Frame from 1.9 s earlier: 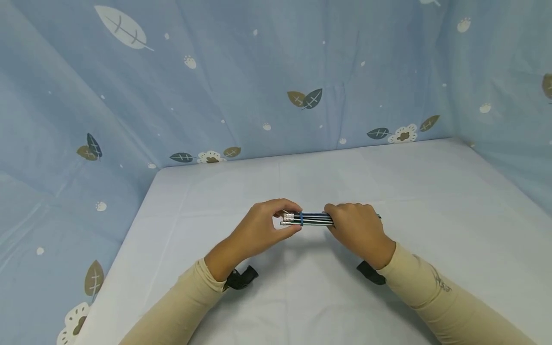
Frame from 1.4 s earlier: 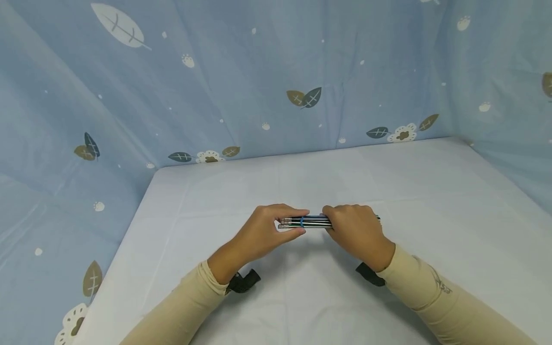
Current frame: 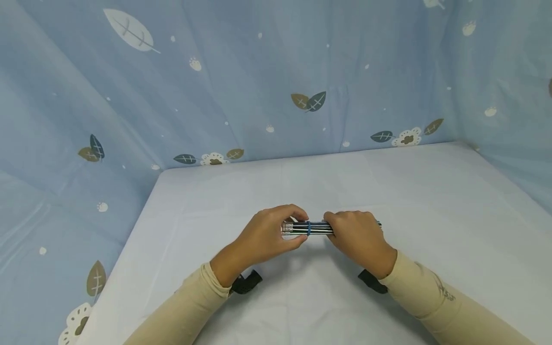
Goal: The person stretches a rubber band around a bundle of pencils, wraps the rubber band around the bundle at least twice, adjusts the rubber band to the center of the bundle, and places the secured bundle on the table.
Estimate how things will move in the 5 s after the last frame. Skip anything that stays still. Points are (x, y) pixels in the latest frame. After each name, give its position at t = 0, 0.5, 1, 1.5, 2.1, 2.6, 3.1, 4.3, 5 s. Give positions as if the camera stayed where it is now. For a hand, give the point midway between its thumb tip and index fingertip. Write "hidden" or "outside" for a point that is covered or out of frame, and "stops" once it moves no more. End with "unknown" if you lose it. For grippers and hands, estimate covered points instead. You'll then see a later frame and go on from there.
blue rubber band: (309, 228) (309, 230) (310, 231) (310, 232) (312, 234) (314, 230) (313, 235) stops
left hand: (306, 231) (307, 235) (309, 236) (310, 236) (315, 240) (309, 234) (314, 240) (313, 239) (318, 243)
right hand: (333, 230) (334, 232) (334, 233) (333, 233) (332, 236) (331, 232) (331, 236) (332, 237) (326, 240)

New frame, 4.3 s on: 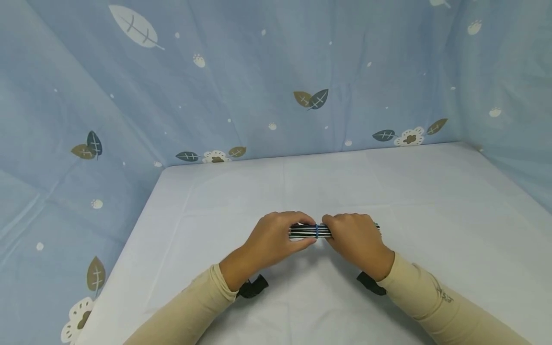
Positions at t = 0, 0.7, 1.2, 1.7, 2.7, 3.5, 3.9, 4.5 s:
left hand: (315, 236) (319, 240) (316, 237) (319, 240) (319, 238) (311, 232) (307, 232) (300, 236)

